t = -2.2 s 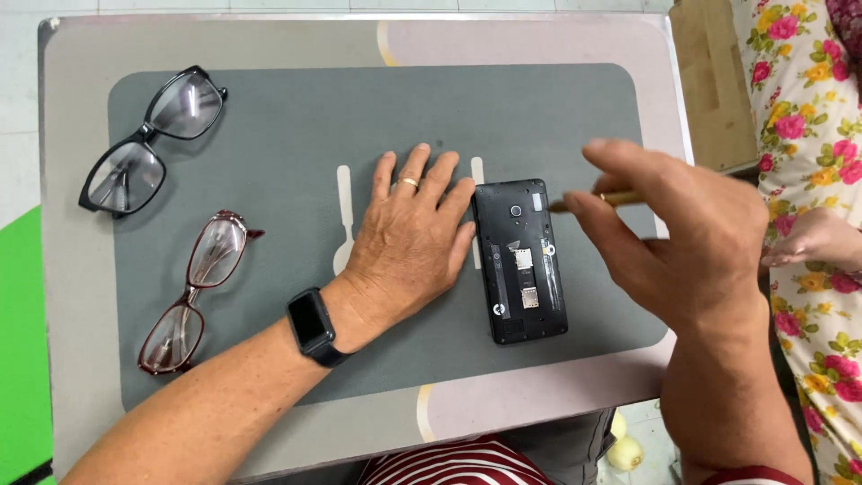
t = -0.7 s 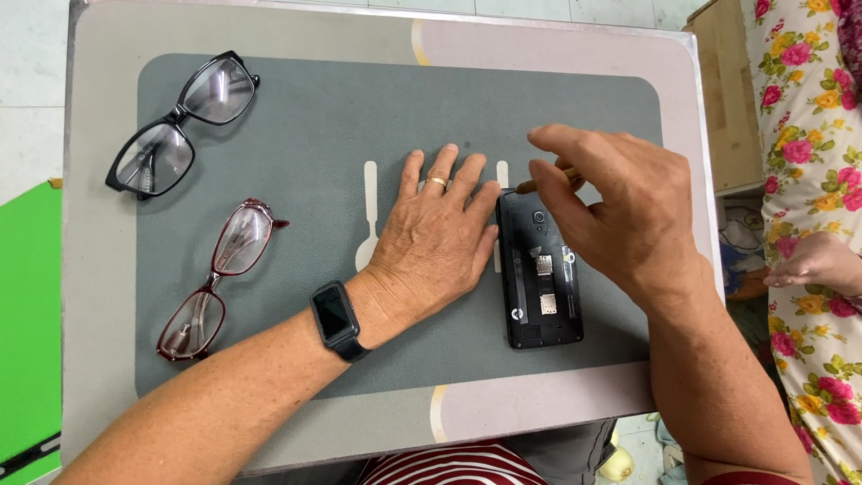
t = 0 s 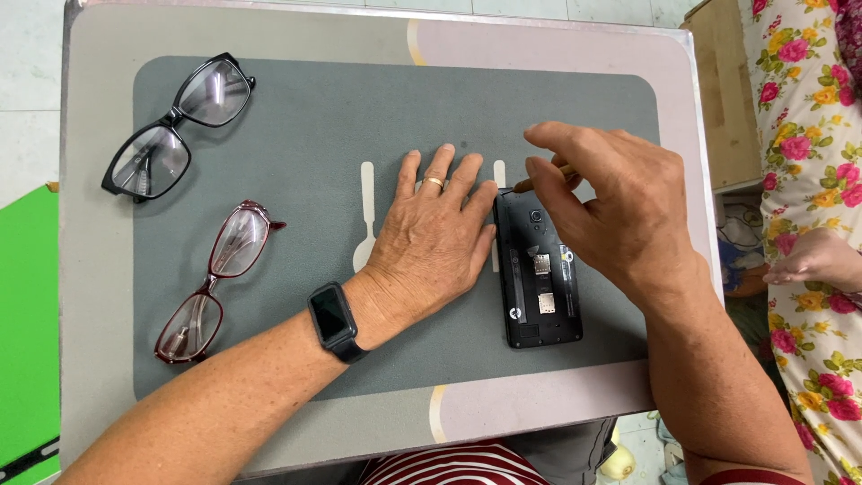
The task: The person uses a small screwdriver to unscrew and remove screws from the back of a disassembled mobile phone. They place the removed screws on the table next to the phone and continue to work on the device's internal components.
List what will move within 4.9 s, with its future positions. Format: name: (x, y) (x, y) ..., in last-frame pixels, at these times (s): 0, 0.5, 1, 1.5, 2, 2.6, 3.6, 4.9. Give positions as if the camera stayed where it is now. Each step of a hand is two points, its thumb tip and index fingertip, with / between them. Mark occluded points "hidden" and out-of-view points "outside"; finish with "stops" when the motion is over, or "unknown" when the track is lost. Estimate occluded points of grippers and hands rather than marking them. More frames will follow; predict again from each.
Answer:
small brass-colored screwdriver: (552, 176) (546, 173) (534, 175) (547, 168) (545, 166) (555, 173) hidden (548, 174)
left hand: (492, 228)/(488, 188) (490, 227)/(489, 188) (492, 228)/(488, 185) (483, 224)/(488, 170) (486, 220)/(480, 187) (501, 222)/(496, 198) (503, 236)/(495, 178) (499, 223)/(483, 194)
right hand: (538, 154)/(532, 139) (539, 149)/(522, 125) (542, 175)/(503, 137) (537, 148)/(530, 117) (551, 133)/(527, 112) (546, 163)/(521, 128) (535, 163)/(517, 115) (544, 153)/(526, 128)

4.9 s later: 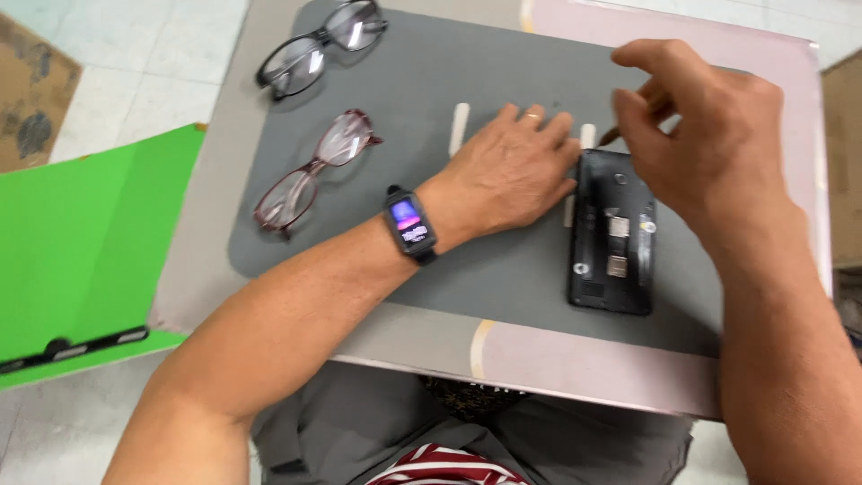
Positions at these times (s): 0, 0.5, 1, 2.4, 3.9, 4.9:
small brass-colored screwdriver: (638, 116) (638, 122) hidden (620, 105) (644, 115) (641, 119)
left hand: (574, 184)/(564, 150) (565, 182)/(562, 156) (602, 123)/(616, 134) (617, 135)/(605, 145) (543, 205)/(546, 171) (542, 207)/(546, 169)
right hand: (637, 96)/(623, 63) (626, 92)/(634, 55) (601, 96)/(626, 27) (613, 127)/(695, 21) (635, 114)/(632, 47) (626, 117)/(623, 57)

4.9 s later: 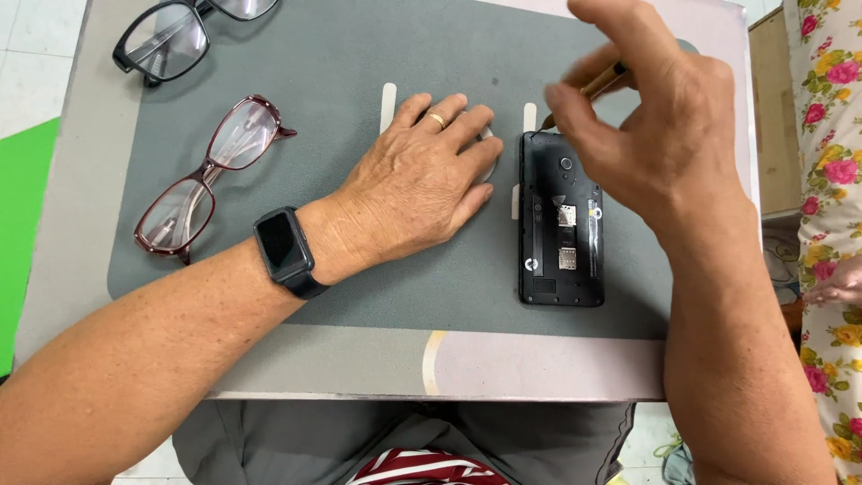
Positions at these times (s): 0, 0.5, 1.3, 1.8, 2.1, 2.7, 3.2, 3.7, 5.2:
left hand: (488, 192)/(490, 151) (490, 190)/(489, 151) (489, 192)/(489, 150) (489, 191)/(489, 153) (488, 191)/(491, 151) (488, 192)/(489, 151) (554, 233)/(552, 242) outside (493, 134)/(499, 126)
right hand: (572, 89)/(567, 19) (566, 83)/(561, 31) (588, 92)/(565, 23) (576, 98)/(560, 24) (586, 93)/(569, 22) (584, 106)/(567, 11) (577, 73)/(598, 15) (598, 111)/(597, 24) (598, 91)/(588, 41)

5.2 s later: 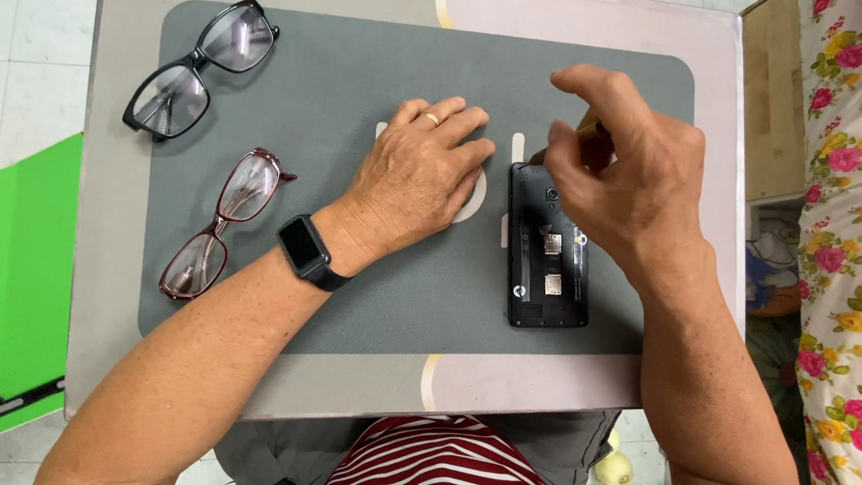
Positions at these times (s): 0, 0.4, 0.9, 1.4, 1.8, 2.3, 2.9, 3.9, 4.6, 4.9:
small brass-colored screwdriver: (571, 141) (576, 142) (579, 140) (573, 136) (575, 136) (585, 125) (555, 69) (651, 103) (681, 151) (666, 151)
tiny black screw: hidden hidden hidden hidden hidden (521, 147) (479, 72) stops
left hand: (477, 163)/(483, 155) (474, 165)/(487, 152) (471, 166)/(480, 154) (475, 161)/(478, 156) (475, 162)/(481, 156) (477, 165)/(483, 154) (477, 91)/(479, 60) (470, 36)/(477, 43) (524, 199)/(519, 169) (525, 204)/(520, 170)
right hand: (572, 130)/(559, 87) (567, 136)/(553, 78) (553, 122)/(553, 99) (580, 134)/(557, 81) (549, 128)/(566, 66) (605, 112)/(610, 42) (578, 57)/(583, 18) (673, 71)/(659, 51) (673, 119)/(710, 70) (651, 122)/(690, 74)

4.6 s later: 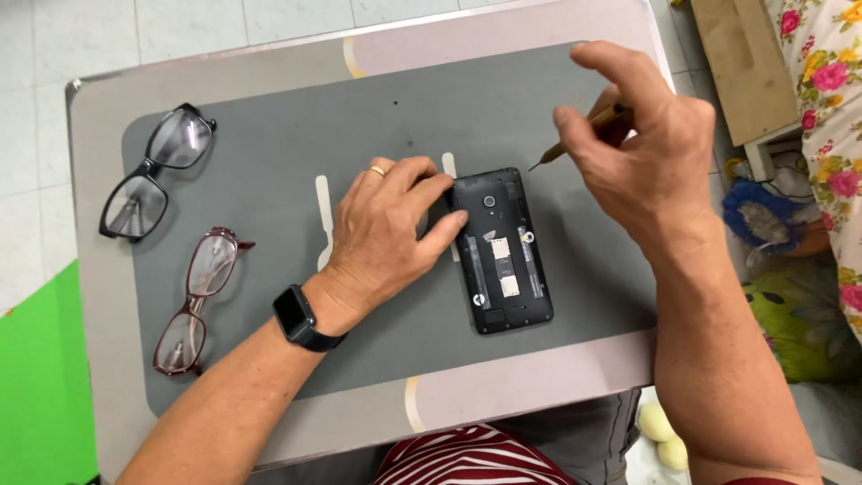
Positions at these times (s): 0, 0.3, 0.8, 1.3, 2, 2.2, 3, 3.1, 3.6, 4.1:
small brass-colored screwdriver: (582, 135) (567, 139) (563, 138) (560, 137) (556, 143) (555, 142) (541, 133) (534, 138) (536, 140) (541, 135)
left hand: (459, 212)/(446, 186) (460, 216)/(445, 187) (459, 215)/(444, 187) (459, 216)/(444, 185) (474, 241)/(457, 183) (473, 241)/(457, 187) (470, 240)/(456, 190) (468, 240)/(454, 190) (469, 240)/(457, 189) (512, 334)/(525, 274)
right hand: (568, 106)/(578, 57) (549, 114)/(559, 66) (541, 123)/(543, 81) (539, 122)/(543, 83) (541, 122)/(536, 97) (540, 124)/(535, 95) (526, 125)/(506, 90) (525, 108)/(514, 97) (549, 136)/(506, 98) (515, 121)/(505, 89)

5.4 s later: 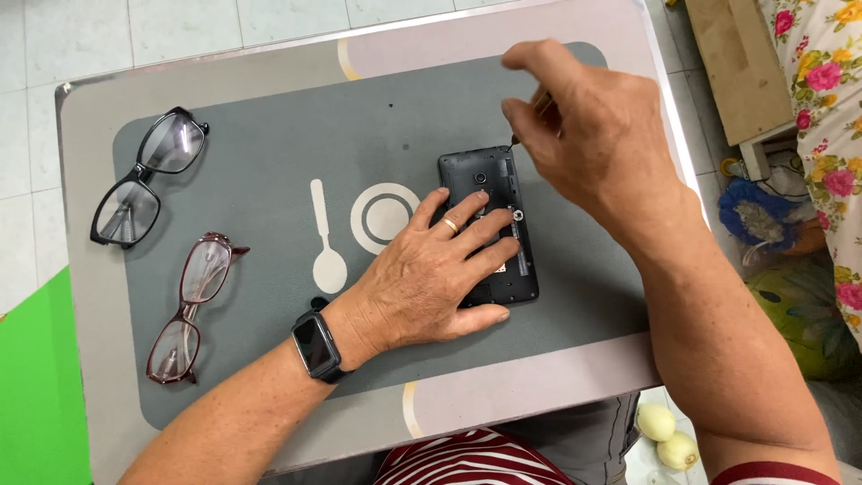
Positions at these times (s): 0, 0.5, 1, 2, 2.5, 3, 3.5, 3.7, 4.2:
small brass-colored screwdriver: (539, 115) (536, 115) (531, 115) (522, 128) (496, 145) (501, 134) (503, 130) (499, 127) (498, 125)
black phone with back cover off: (488, 226) (488, 227) (488, 227) (481, 244) (458, 246) (464, 239) stops
left hand: (506, 310)/(513, 245) (507, 312)/(511, 245) (506, 310)/(512, 245) (520, 307)/(516, 244) (508, 326)/(507, 280) (518, 321)/(514, 269) (479, 240)/(465, 202) (461, 226)/(435, 181) (461, 227)/(438, 180)
right hand: (514, 99)/(512, 65) (517, 99)/(511, 64) (528, 123)/(491, 70) (497, 131)/(493, 88) (503, 145)/(453, 110) (497, 137)/(465, 85) (485, 118)/(484, 77) (500, 128)/(457, 80) (484, 101)/(474, 79)

